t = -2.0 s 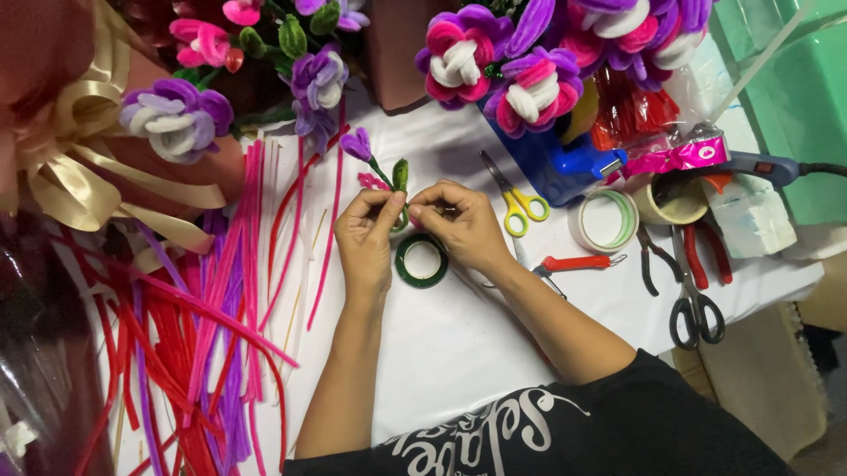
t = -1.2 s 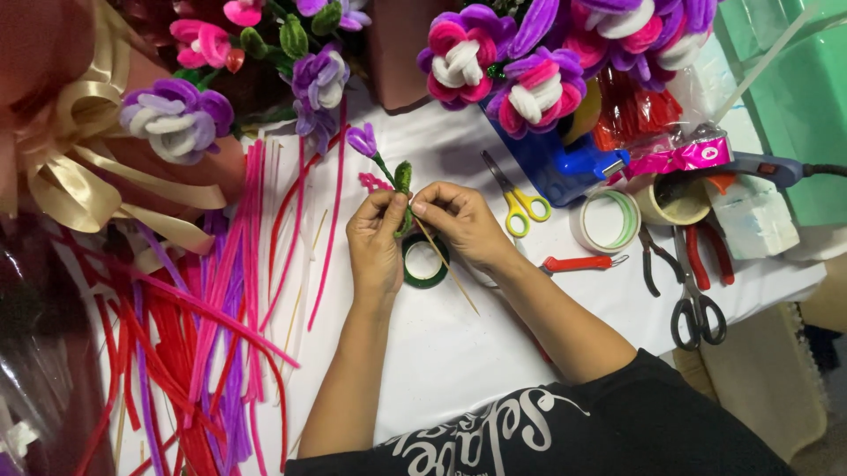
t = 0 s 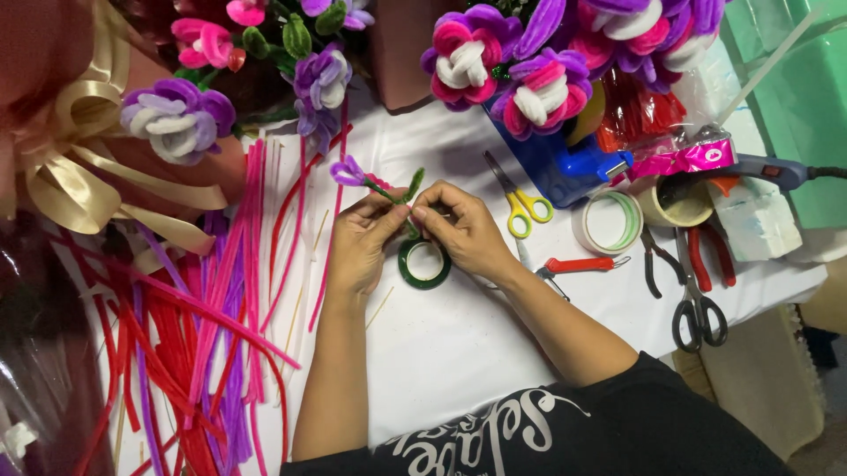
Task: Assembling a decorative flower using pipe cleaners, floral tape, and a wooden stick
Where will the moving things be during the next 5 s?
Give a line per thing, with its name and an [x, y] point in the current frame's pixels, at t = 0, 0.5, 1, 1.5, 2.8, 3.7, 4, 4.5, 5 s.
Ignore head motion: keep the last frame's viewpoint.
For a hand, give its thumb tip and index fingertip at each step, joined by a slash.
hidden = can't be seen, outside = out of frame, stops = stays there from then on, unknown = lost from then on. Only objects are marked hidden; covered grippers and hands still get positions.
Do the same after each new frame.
left hand: [408, 205]/[405, 195] [409, 202]/[400, 182] [403, 196]/[395, 195] [404, 199]/[407, 198] [391, 191]/[393, 197] [387, 190]/[392, 189] [387, 191]/[390, 190] [390, 195]/[387, 193] [403, 201]/[388, 193]
right hand: [413, 207]/[414, 212] [416, 204]/[414, 208] [410, 207]/[410, 213] [420, 200]/[421, 203] [405, 221]/[404, 219] [423, 200]/[429, 190] [412, 215]/[408, 191] [422, 215]/[400, 209] [424, 221]/[408, 210]

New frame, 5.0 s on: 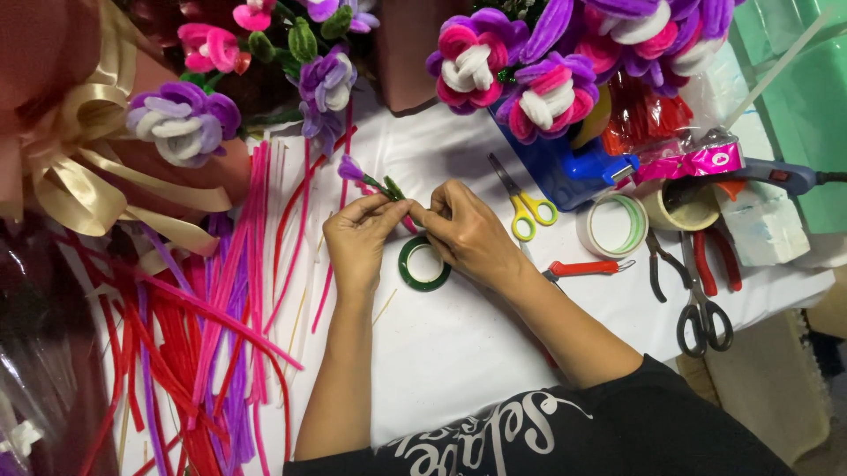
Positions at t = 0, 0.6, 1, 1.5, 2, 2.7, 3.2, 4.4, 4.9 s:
left hand: [407, 202]/[392, 194] [398, 194]/[384, 188] [399, 197]/[386, 192] [400, 195]/[387, 190] [398, 198]/[388, 190] [398, 206]/[394, 196] [400, 209]/[398, 200] [409, 210]/[385, 174] [409, 197]/[402, 202]
right hand: [428, 223]/[412, 212] [424, 229]/[435, 190] [416, 236]/[425, 230] [413, 234]/[420, 219] [419, 220]/[425, 222] [414, 210]/[408, 220] [407, 216]/[406, 230] [407, 209]/[407, 217] [406, 202]/[404, 204]

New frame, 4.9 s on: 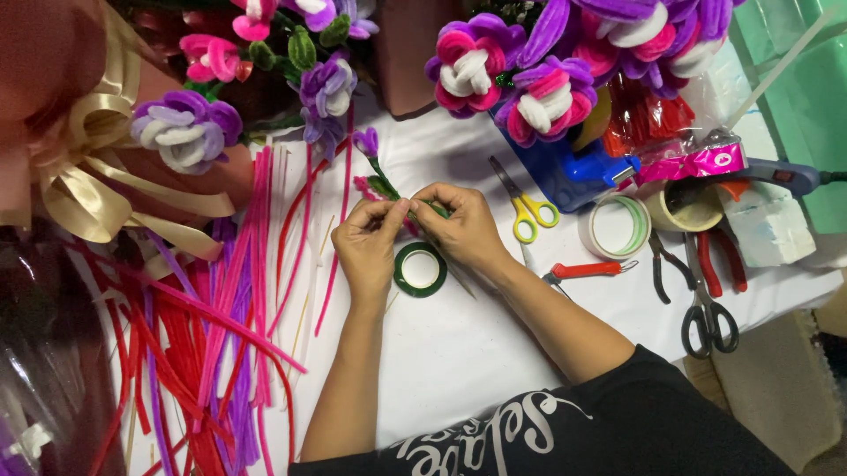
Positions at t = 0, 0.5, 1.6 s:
left hand: [409, 201]/[402, 205] [396, 201]/[406, 206] [391, 203]/[399, 206]
right hand: [406, 205]/[404, 207] [408, 214]/[405, 220] [403, 217]/[408, 226]

